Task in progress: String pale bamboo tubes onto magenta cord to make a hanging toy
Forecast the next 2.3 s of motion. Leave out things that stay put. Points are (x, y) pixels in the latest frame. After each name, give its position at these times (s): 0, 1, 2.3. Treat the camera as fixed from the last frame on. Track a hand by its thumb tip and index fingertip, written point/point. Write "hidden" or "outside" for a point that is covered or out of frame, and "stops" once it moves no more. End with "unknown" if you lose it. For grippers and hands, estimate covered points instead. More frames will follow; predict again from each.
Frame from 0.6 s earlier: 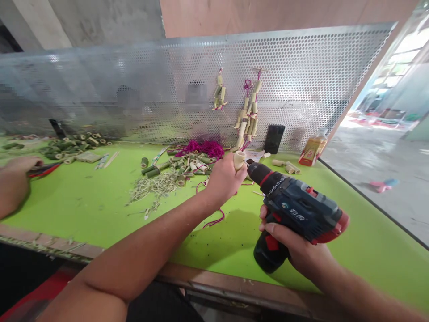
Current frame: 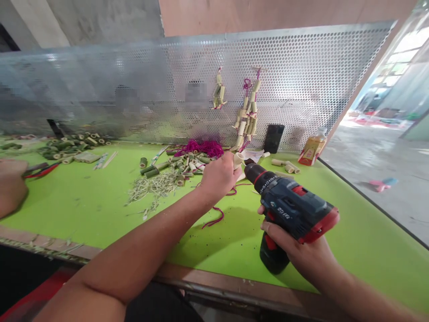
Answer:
left hand: (236, 166)/(231, 163) (241, 169)/(238, 172) (240, 165)/(236, 162)
right hand: (265, 221)/(263, 210) (281, 219)/(285, 222) (270, 219)/(266, 213)

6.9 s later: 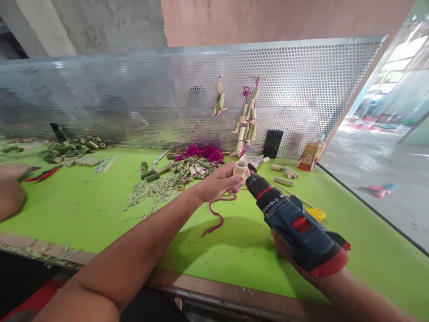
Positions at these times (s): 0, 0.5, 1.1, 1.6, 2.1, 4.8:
blue and red cordless drill: hidden hidden (300, 221) (308, 209) (302, 215) (293, 212)
pale bamboo tube: (239, 170) (239, 170) (240, 168) (230, 171) (229, 170) (241, 170)
left hand: (245, 177)/(247, 178) (245, 178)/(247, 178) (237, 166)/(239, 171) (239, 174)/(235, 168) (240, 172)/(235, 173) (243, 179)/(242, 172)

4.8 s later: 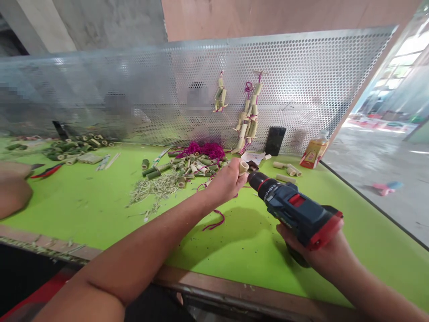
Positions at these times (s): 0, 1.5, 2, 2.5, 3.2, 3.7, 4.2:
blue and red cordless drill: (295, 209) hidden (333, 203) (319, 211) (303, 211) (298, 213) (303, 214)
pale bamboo tube: (243, 167) (231, 169) (234, 174) (231, 170) (233, 177) (236, 179) (232, 176)
left hand: (245, 176)/(243, 169) (241, 175)/(237, 171) (238, 181)/(241, 175) (230, 158)/(237, 169) (230, 160)/(239, 175) (239, 164)/(242, 179) (232, 160)/(238, 174)

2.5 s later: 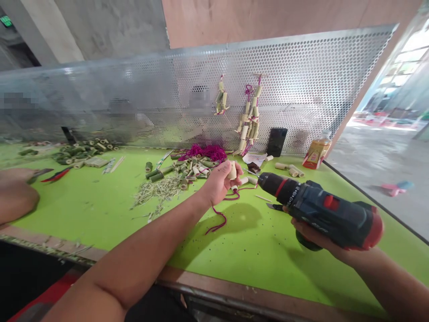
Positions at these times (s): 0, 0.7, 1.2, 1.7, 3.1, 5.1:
blue and red cordless drill: (322, 212) (305, 212) (301, 214) (306, 215) (305, 215) (299, 218)
pale bamboo tube: (232, 172) (234, 179) (237, 181) (234, 178) (236, 180) (239, 179)
left hand: (231, 160)/(238, 171) (232, 162)/(240, 177) (240, 165)/(243, 181) (234, 161)/(240, 175) (236, 162)/(242, 178) (241, 163)/(240, 177)
right hand: (297, 226)/(298, 218) (292, 220)/(290, 217) (292, 224)/(287, 218) (295, 224)/(294, 224) (294, 223)/(292, 224) (288, 233)/(282, 225)

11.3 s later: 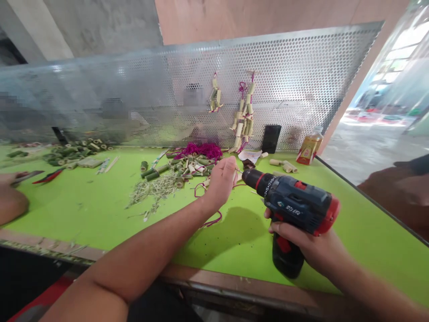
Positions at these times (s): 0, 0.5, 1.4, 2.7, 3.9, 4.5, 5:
blue and red cordless drill: (294, 201) (294, 201) (305, 191) (336, 190) stops
pale bamboo tube: (235, 176) (232, 171) (224, 173) (226, 182) (239, 183) stops
yellow utility knife: hidden hidden (275, 203) (275, 203) (257, 195) (263, 191) (280, 180)
left hand: (234, 156)/(235, 173) (236, 161)/(234, 173) (216, 155)/(232, 173) (229, 166)/(233, 175) (234, 171)/(243, 185) (240, 172)/(244, 186) (237, 172)/(247, 184)
right hand: (272, 223)/(270, 214) (272, 223)/(269, 215) (283, 208)/(278, 196) (336, 186)/(324, 171) (261, 200)/(258, 197) (267, 194)/(263, 190) (280, 185)/(276, 181)

